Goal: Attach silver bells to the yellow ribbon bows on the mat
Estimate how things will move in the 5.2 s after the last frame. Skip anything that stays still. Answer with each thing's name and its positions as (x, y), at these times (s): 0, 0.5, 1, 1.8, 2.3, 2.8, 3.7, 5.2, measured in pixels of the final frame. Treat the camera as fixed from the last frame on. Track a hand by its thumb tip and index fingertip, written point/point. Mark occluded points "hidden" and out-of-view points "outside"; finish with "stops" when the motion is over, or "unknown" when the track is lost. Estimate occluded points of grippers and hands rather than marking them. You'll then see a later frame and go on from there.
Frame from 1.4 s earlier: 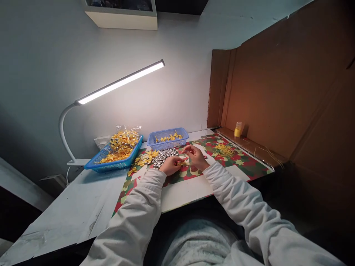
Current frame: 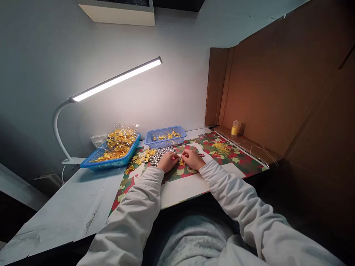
yellow ribbon bow: (182, 162) (182, 162) (182, 162) (182, 162) (185, 162) (182, 157) stops
left hand: (178, 159)/(180, 160) (179, 155)/(179, 156) (178, 156)/(179, 156) (180, 154)/(179, 155) (184, 165)/(181, 163) (183, 159)/(179, 158) stops
right hand: (182, 156)/(182, 158) (181, 158)/(182, 160) (181, 159)/(182, 161) (179, 155)/(180, 156) (181, 151)/(181, 153) (184, 149)/(183, 152) (181, 153)/(184, 158) (182, 154)/(185, 159)

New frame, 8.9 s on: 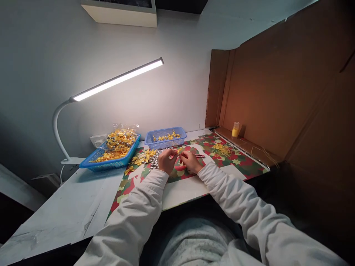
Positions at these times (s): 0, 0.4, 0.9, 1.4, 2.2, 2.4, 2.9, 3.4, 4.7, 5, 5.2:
yellow ribbon bow: (180, 151) (181, 152) (180, 151) (182, 153) (182, 157) (183, 159) (188, 160) (187, 160) (188, 163) stops
left hand: (176, 153)/(176, 155) (178, 155)/(179, 158) (177, 153)/(176, 154) (178, 155)/(177, 155) (179, 159)/(180, 160) (179, 160)/(180, 162) (186, 162)/(184, 159) (185, 157)/(184, 158) (190, 166)/(188, 161) (189, 168)/(188, 163) (182, 169)/(183, 161)
right hand: (179, 156)/(180, 159) (181, 154)/(182, 160) (179, 154)/(179, 158) (185, 149)/(183, 149) (183, 152)/(182, 155) (188, 145)/(187, 148) (192, 141)/(193, 145) (186, 148)/(187, 149) (187, 146)/(189, 148) (186, 145)/(190, 147) (182, 148)/(184, 150)

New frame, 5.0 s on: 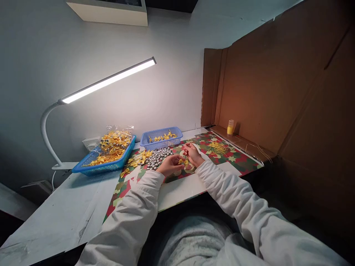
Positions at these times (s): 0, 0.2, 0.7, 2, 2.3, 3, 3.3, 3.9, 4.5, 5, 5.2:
thin gold string: hidden hidden hidden hidden hidden hidden hidden (131, 149) (165, 146) (170, 149) (173, 150)
left hand: (186, 167)/(185, 162) (179, 168)/(180, 161) (179, 170)/(183, 167) (155, 155)/(156, 155) (160, 161)/(159, 160) (140, 162)/(138, 160) (135, 158)/(137, 157) (136, 148)/(134, 146) (162, 143)/(158, 146) (167, 146)/(164, 149) (170, 148)/(167, 150)
right hand: (182, 144)/(186, 147) (178, 148)/(180, 150) (178, 154)/(179, 153) (181, 151)/(181, 152) (181, 151)/(181, 152) (180, 152)/(180, 153) (180, 152)/(181, 153) (179, 151)/(179, 152) (173, 156)/(173, 152) (176, 154)/(176, 155) (179, 152)/(179, 154)

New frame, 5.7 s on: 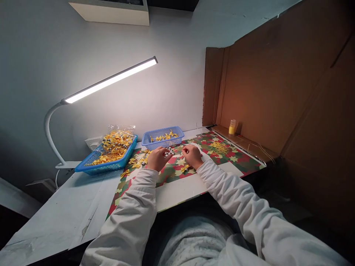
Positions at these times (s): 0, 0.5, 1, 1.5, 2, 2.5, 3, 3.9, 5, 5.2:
small silver bell: hidden (170, 154) (175, 154) stops
left hand: (172, 154)/(170, 154) (171, 155)/(171, 157) (178, 156)/(174, 157) (179, 154)/(177, 152) (180, 154)/(178, 154) (180, 153)/(179, 156) (180, 152)/(180, 155) (180, 152)/(180, 154) (177, 152)/(177, 154) (177, 153)/(177, 154)

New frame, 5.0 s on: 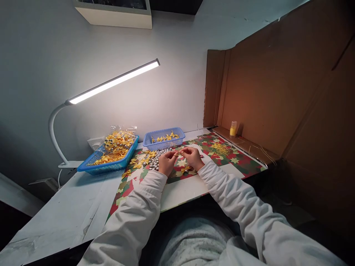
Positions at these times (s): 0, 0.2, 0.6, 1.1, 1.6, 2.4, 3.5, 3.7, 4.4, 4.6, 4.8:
yellow ribbon bow: (186, 169) (186, 169) (186, 169) (186, 169) (186, 169) (187, 167) (181, 160) (181, 159) stops
left hand: (178, 153)/(178, 155) (178, 153)/(178, 155) (179, 154)/(178, 157) (179, 154)/(179, 157) (179, 155)/(179, 157) (187, 170)/(184, 170) (185, 164)/(179, 161) (184, 163)/(178, 159) (184, 159)/(177, 157) stops
right hand: (179, 151)/(180, 153) (180, 151)/(180, 153) (182, 152)/(181, 154) (182, 152)/(181, 155) (182, 154)/(182, 156) (184, 156)/(184, 158) (183, 158)/(183, 160) stops

